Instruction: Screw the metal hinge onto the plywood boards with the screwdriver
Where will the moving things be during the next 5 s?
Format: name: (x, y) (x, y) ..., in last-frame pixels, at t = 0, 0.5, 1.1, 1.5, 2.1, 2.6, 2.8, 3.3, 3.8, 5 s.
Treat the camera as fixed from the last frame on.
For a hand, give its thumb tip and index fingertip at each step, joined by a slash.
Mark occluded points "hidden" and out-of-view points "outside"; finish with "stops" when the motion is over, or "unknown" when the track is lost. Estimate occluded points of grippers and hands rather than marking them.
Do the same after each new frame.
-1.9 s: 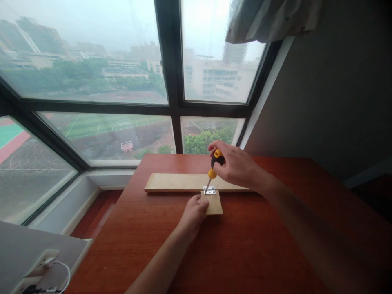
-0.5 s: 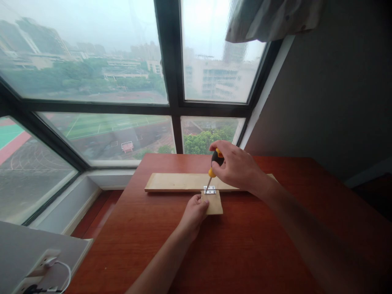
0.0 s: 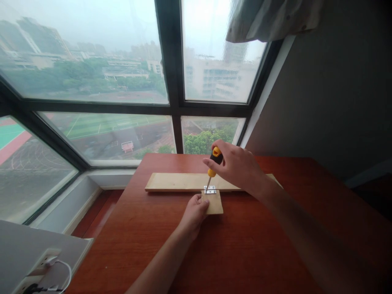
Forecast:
yellow and black screwdriver: (213, 169) (215, 169) (215, 170) (217, 169) (216, 171) (216, 170) (218, 169) (217, 169) (217, 168) (226, 168)
right hand: (208, 159)/(214, 154) (210, 158)/(217, 150) (216, 158)/(216, 152) (217, 156)/(220, 149) (219, 165)/(210, 151) (220, 163)/(214, 152) (215, 158)/(224, 152) (222, 162)/(217, 150) (219, 159)/(219, 149) (230, 154)/(228, 145)

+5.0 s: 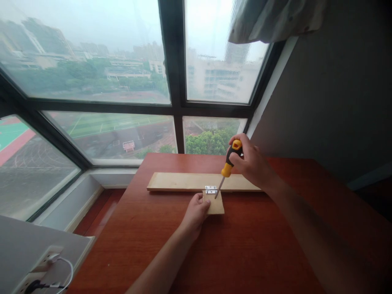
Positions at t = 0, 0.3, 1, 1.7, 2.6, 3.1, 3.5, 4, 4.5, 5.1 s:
yellow and black screwdriver: (228, 168) (223, 181) (215, 188) (209, 189) (245, 210) (241, 208) (240, 212) (255, 180) (235, 171) (228, 175)
silver screw: (208, 192) (208, 192) (207, 192) hidden hidden hidden hidden (236, 210) stops
right hand: (232, 154)/(230, 146) (219, 172)/(215, 159) (207, 188)/(214, 189) (211, 193)/(209, 192) (243, 212)/(241, 212) (238, 209)/(234, 204) (239, 214)/(236, 213) (249, 170)/(250, 167) (236, 152)/(237, 153) (226, 159)/(227, 159)

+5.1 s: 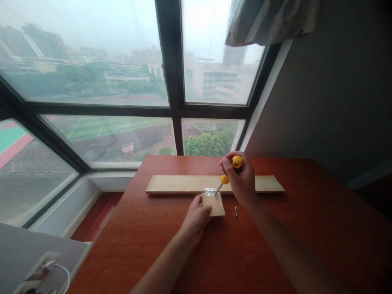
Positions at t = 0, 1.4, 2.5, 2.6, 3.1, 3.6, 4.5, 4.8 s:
right hand: (224, 160)/(226, 160) (229, 163)/(228, 157) (229, 171)/(223, 155) (225, 166)/(226, 156) (225, 166)/(228, 158) (225, 165)/(230, 162) (228, 170)/(223, 153) (225, 166)/(225, 151)

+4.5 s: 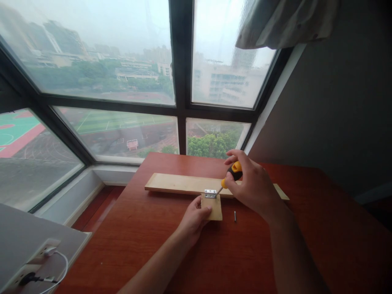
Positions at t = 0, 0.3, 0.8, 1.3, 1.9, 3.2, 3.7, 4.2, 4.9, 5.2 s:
right hand: (230, 173)/(226, 155) (228, 169)/(228, 153) (224, 170)/(223, 153) (228, 173)/(223, 152) (226, 169)/(227, 168) (227, 166)/(231, 153) (227, 171)/(226, 152) (221, 168)/(226, 157) (229, 174)/(223, 158) (227, 168)/(225, 159)

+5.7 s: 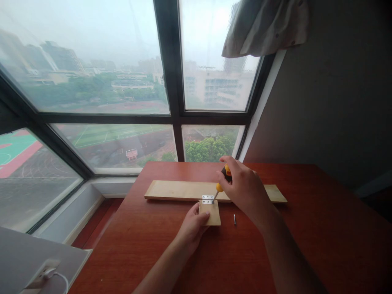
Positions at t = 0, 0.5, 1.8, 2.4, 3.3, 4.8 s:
yellow and black screwdriver: (220, 185) (222, 184) (223, 183) (221, 186) (222, 185) (225, 176)
right hand: (221, 172)/(220, 162) (220, 171)/(222, 168) (221, 178)/(219, 162) (218, 180)/(216, 168) (219, 175)/(222, 167) (224, 164)/(225, 156)

